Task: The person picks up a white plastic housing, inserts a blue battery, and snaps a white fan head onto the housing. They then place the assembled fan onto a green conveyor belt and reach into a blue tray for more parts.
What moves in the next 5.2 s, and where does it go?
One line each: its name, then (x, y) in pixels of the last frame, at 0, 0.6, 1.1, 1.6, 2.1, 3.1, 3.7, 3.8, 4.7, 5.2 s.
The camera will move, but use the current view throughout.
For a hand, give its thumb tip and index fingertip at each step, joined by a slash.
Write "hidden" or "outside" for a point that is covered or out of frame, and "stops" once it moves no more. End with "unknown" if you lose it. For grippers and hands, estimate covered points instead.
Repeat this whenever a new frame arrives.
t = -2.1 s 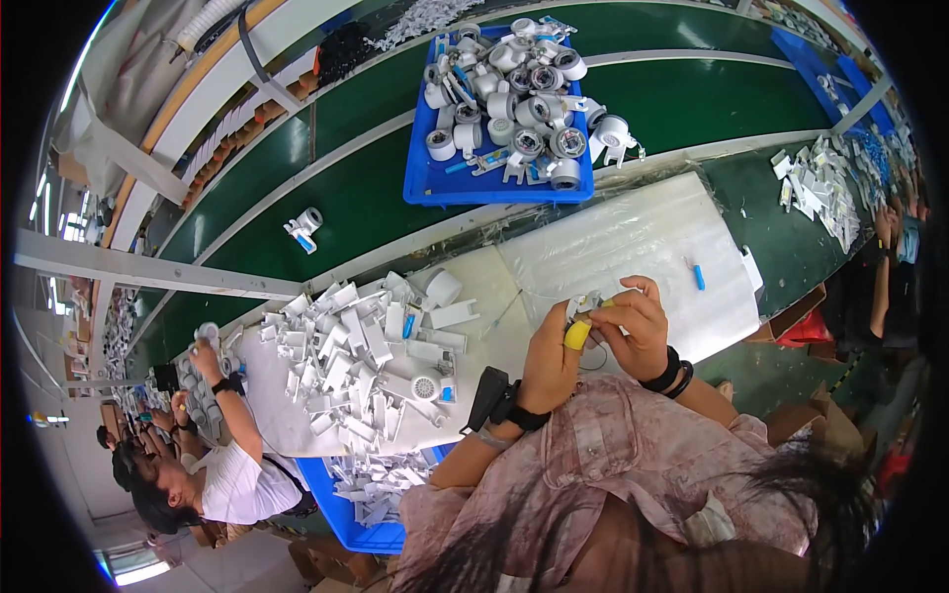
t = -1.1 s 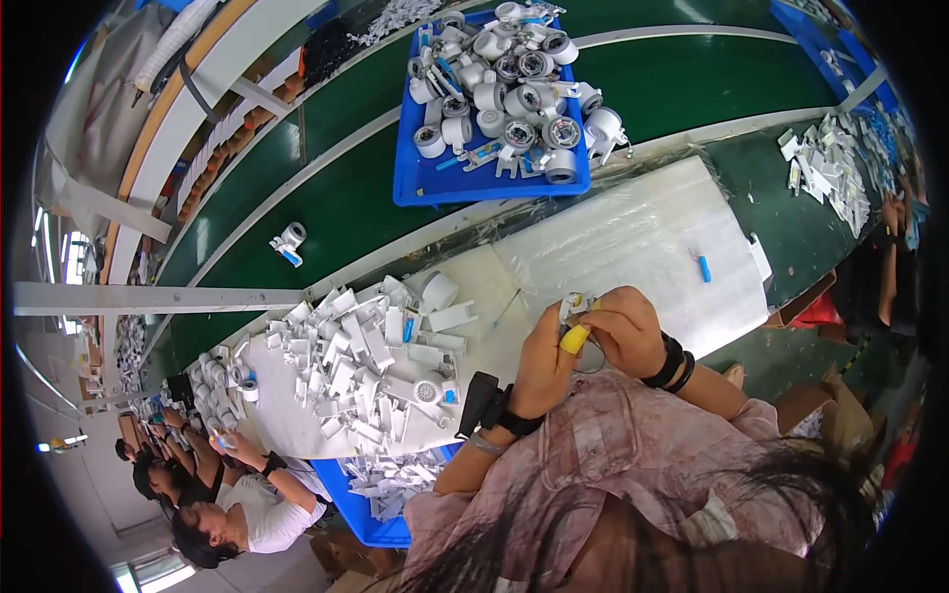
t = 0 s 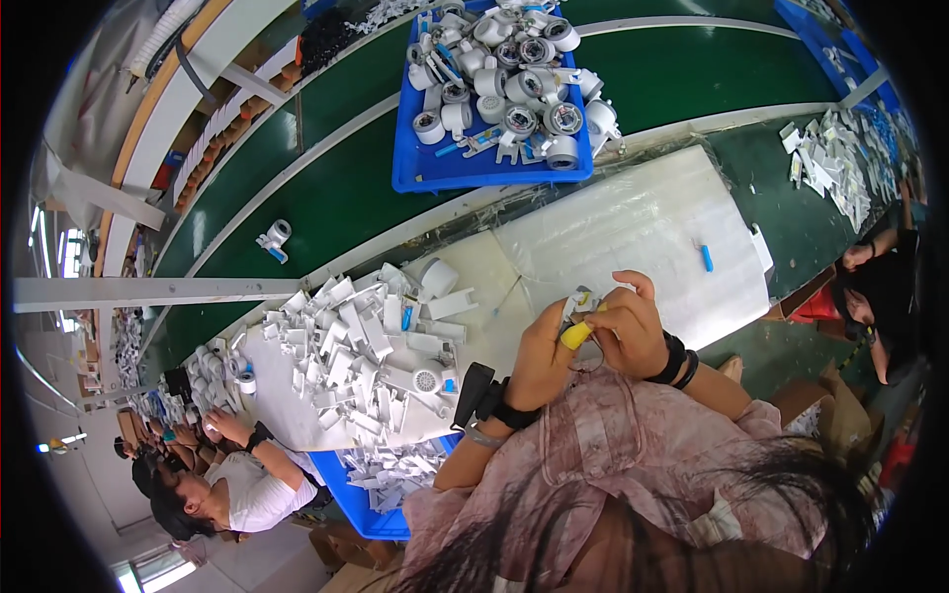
white mini fan with blue battery: (580, 310) (582, 314) (576, 312) (581, 320) (584, 330) (556, 295) (371, 223) (375, 210) (380, 227) (380, 227)
white mini fan with blue battery: (601, 122) (601, 122) (601, 122) (601, 122) (601, 122) (601, 122) (596, 122) (603, 126) (578, 291) (554, 317)
small yellow-handled screwdriver: (601, 307) (603, 316) (595, 311) (606, 317) (609, 325) hidden hidden hidden hidden (602, 308)
left hand: (576, 323)/(582, 308) (579, 330)/(584, 314) (576, 330)/(578, 316) (588, 341)/(588, 309) (602, 356)/(592, 310) (536, 308)/(542, 293) (355, 238)/(353, 232) (361, 243)/(345, 236) (570, 294)/(579, 291) (556, 305)/(565, 299)
right hand: (597, 321)/(592, 322) (599, 327)/(594, 329) (590, 329)/(587, 324) (596, 337)/(597, 330) (606, 341)/(603, 339) (572, 307)/(562, 292) (615, 153)/(625, 151) (612, 152)/(621, 158) (602, 295)/(600, 281) (595, 320)/(597, 312)

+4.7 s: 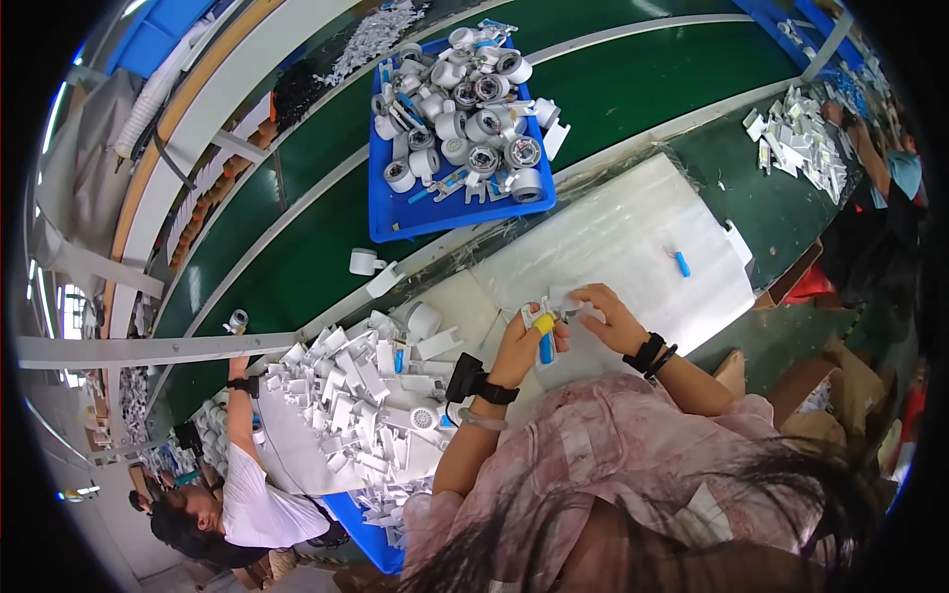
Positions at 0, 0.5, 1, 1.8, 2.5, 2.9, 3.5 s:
white mini fan with blue battery: (550, 319) (522, 346) (532, 340) (541, 358) (544, 360) (538, 356) (432, 290)
left hand: (546, 321)/(555, 317) (529, 335)/(538, 328) (537, 348)/(539, 321) (553, 373)/(548, 338) (551, 372)/(551, 334) (546, 362)/(551, 342) (401, 292)/(417, 286)
right hand: (580, 318)/(577, 304) (571, 343)/(572, 335) (576, 335)/(570, 325) (572, 355)/(569, 350) (570, 358)/(567, 354) (566, 355)/(561, 351) (583, 214)/(577, 207)

